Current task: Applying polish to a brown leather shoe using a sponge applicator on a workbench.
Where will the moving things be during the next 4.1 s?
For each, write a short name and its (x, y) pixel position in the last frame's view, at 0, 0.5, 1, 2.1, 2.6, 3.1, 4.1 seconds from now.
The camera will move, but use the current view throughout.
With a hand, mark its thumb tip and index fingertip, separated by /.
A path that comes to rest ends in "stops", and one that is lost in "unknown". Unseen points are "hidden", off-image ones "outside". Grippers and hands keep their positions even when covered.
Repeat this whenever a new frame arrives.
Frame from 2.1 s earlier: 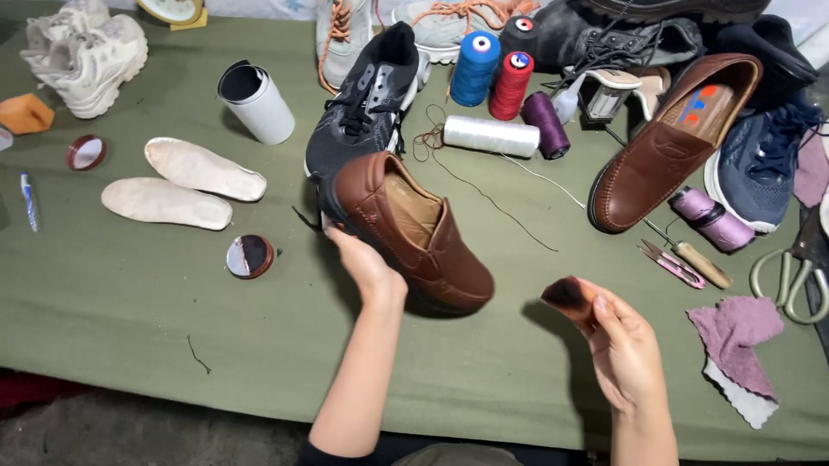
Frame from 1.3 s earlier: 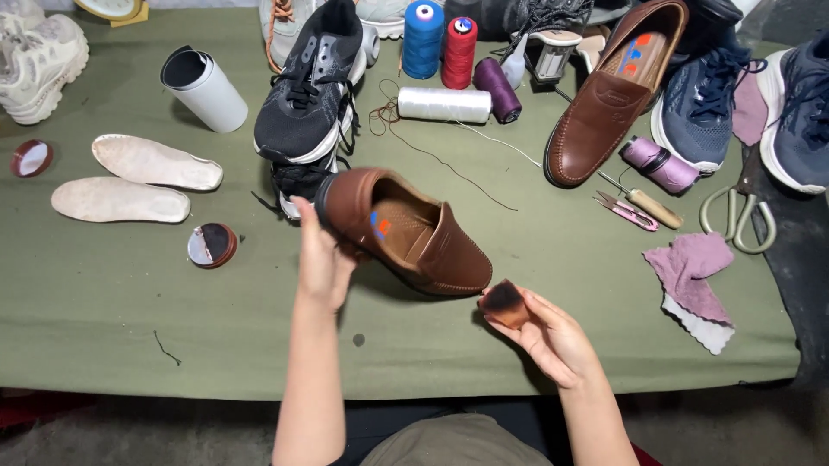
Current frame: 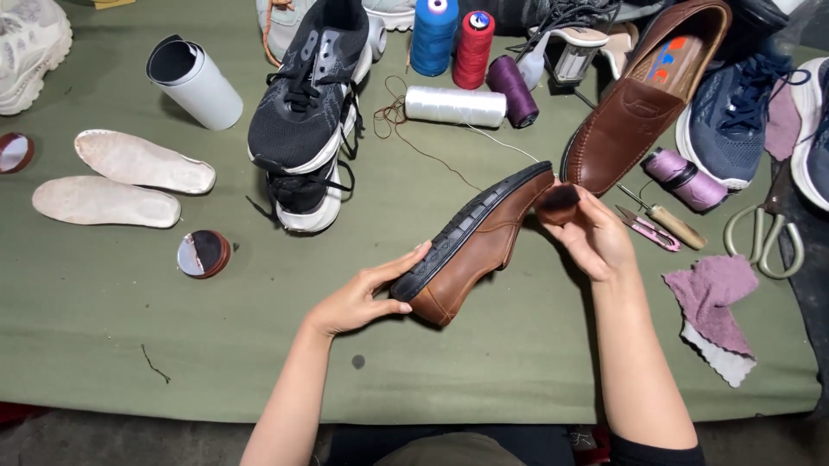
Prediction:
orange polish-stained sponge: (557, 205) (560, 247) (506, 240) (497, 345) (486, 343) (388, 317) (376, 324)
open round shoe polish tin: (202, 254) (202, 254) (202, 254) (202, 254) (224, 266) (355, 317) (369, 322)
left hand: (413, 310)/(428, 251) (412, 313)/(411, 255) (430, 328)/(419, 263) (234, 275)/(161, 250) (253, 289)/(181, 250) (372, 344)/(314, 279) (376, 362)/(329, 272)
right hand: (582, 196)/(566, 185) (591, 246)/(576, 230) (525, 250)/(516, 234) (523, 331)/(492, 323) (505, 349)/(489, 331) (394, 341)/(386, 311) (384, 361)/(367, 348)

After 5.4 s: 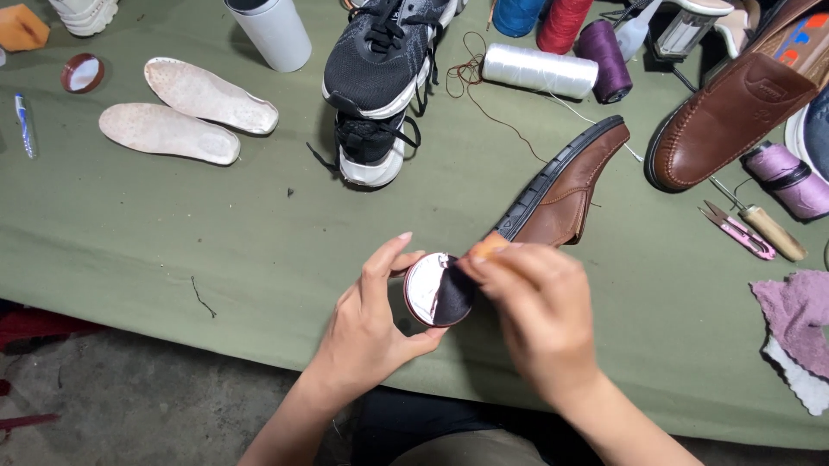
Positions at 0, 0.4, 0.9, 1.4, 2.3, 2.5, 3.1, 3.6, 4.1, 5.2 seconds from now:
orange polish-stained sponge: (484, 251) (491, 282) (552, 297) (607, 353) (612, 288) (572, 271) (538, 244) (553, 220) (600, 201) (555, 216)
open round shoe polish tin: (439, 290) (430, 289) (306, 209) stops
left hand: (444, 320)/(400, 240) (435, 315)/(392, 248) (328, 229)/(263, 195) (418, 288)/(357, 236) (501, 275)/(475, 216) (490, 281)/(467, 225) (480, 276)/(458, 226) stops
right hand: (498, 284)/(485, 261) (522, 288)/(490, 285) (586, 293)/(550, 271) (638, 364)/(604, 335) (610, 317)/(624, 286) (571, 296)/(576, 271) (550, 278)/(538, 255) (553, 248)/(545, 225) (611, 221)/(606, 199) (556, 241)/(549, 218)

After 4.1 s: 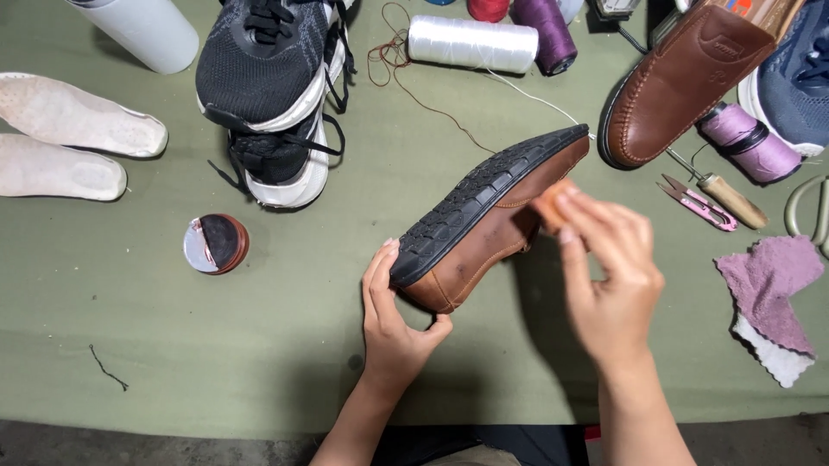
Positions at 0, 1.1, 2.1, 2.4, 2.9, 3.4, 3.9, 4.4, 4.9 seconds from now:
orange polish-stained sponge: (553, 206) (505, 227) (521, 197) (516, 197) (516, 225) (523, 224) (478, 249) (504, 227) (457, 278)
left hand: (429, 307)/(394, 252) (431, 303)/(397, 254) (431, 302)/(397, 253) (431, 301)/(397, 252) (430, 303)/(398, 254) (436, 304)/(399, 252) (436, 304)/(401, 252) (438, 304)/(407, 253) (445, 287)/(406, 259)
right hand: (568, 228)/(560, 203) (510, 255)/(499, 230) (535, 229)/(506, 204) (527, 226)/(500, 207) (524, 259)/(506, 233) (535, 240)/(524, 222) (475, 277)/(462, 261) (504, 245)/(491, 233) (454, 308)/(447, 287)

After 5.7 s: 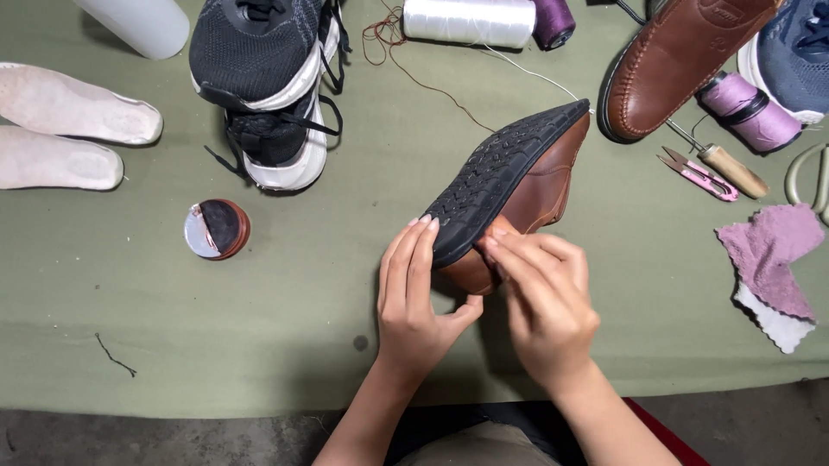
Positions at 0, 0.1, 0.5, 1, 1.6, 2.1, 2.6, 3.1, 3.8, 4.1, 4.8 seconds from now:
brown leather loafer: (510, 193) (513, 193) (515, 191) (512, 191) (511, 187) (496, 190) (493, 186) stops
orange polish-stained sponge: (497, 233) (470, 256) (490, 257) (516, 235) (502, 238) (489, 253) (494, 257) (495, 253) (493, 257) (490, 254) (515, 263)
left hand: (462, 272)/(432, 228) (456, 262)/(435, 223) (481, 267)/(444, 220) (469, 269)/(438, 217) (465, 265)/(427, 210) (446, 270)/(401, 217) (445, 265)/(398, 212) (451, 263)/(391, 209) stops
right hand: (509, 264)/(490, 243) (474, 291)/(461, 266) (501, 303)/(481, 267) (532, 262)/(520, 245) (508, 273)/(496, 248) (503, 294)/(481, 263) (491, 290)/(483, 267) (490, 283)/(482, 261) (495, 290)/(478, 269) (487, 283)/(475, 258) (527, 287)/(513, 269)

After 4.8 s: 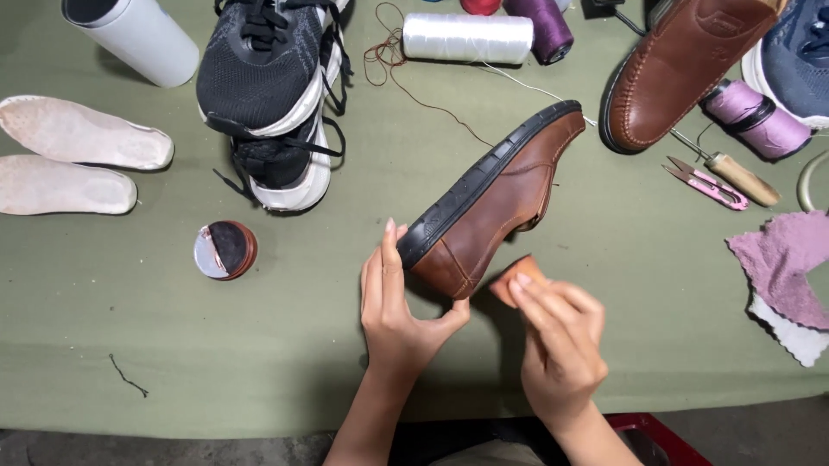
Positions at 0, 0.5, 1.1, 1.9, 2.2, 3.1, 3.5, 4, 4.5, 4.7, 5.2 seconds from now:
brown leather loafer: (488, 199) (492, 201) (491, 202) (493, 200) (495, 202) (493, 208) stops
orange polish-stained sponge: (517, 280) (491, 255) (486, 270) (461, 293) (464, 293) (481, 267) (487, 260) (497, 244) (503, 250) (468, 268) (478, 253)
left hand: (452, 278)/(390, 228) (454, 283)/(398, 232) (454, 283)/(398, 231) (451, 279)/(399, 230) (448, 281)/(404, 233) (457, 286)/(405, 236) (458, 290)/(410, 236) (458, 290)/(414, 238) stops
right hand: (530, 304)/(516, 286) (500, 287)/(482, 265) (492, 303)/(480, 282) (467, 307)/(462, 293) (476, 309)/(476, 296) (484, 298)/(481, 285) (489, 294)/(477, 280) (493, 275)/(483, 257) (500, 271)/(504, 245) (480, 299)/(465, 283) (480, 285)/(471, 264)

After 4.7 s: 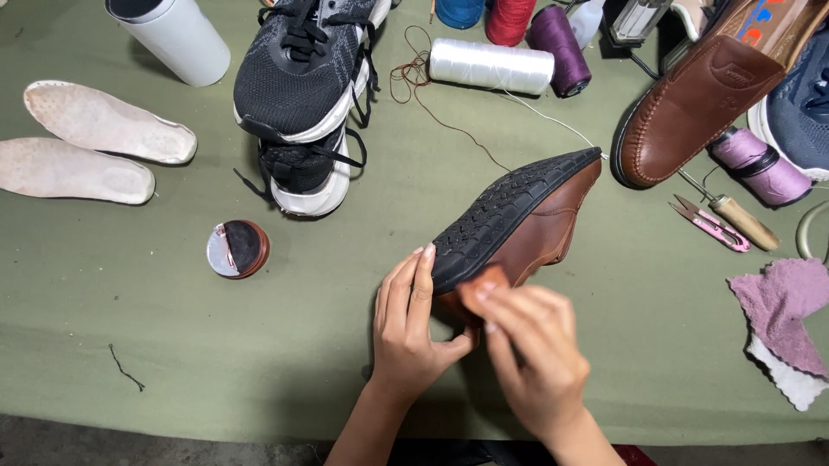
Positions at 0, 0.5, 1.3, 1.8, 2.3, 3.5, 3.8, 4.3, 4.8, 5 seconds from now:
orange polish-stained sponge: (482, 287) (492, 273) (509, 259) (503, 258) (498, 262) (487, 308) (485, 268) (522, 297) (519, 278) (521, 257)
left hand: (472, 306)/(429, 252) (465, 307)/(433, 253) (467, 307)/(423, 259) (477, 308)/(408, 261) (470, 307)/(407, 264) (474, 305)/(421, 258) (464, 303)/(425, 258) (460, 305)/(419, 254) (453, 309)/(421, 260) (448, 315)/(413, 263)
right hand: (492, 318)/(478, 301) (492, 304)/(485, 283) (526, 275)/(512, 262) (508, 284)/(502, 270) (518, 271)/(499, 267) (483, 332)/(477, 321) (484, 293)/(479, 274) (531, 322)/(527, 313) (528, 309)/(508, 289) (534, 286)/(511, 267)

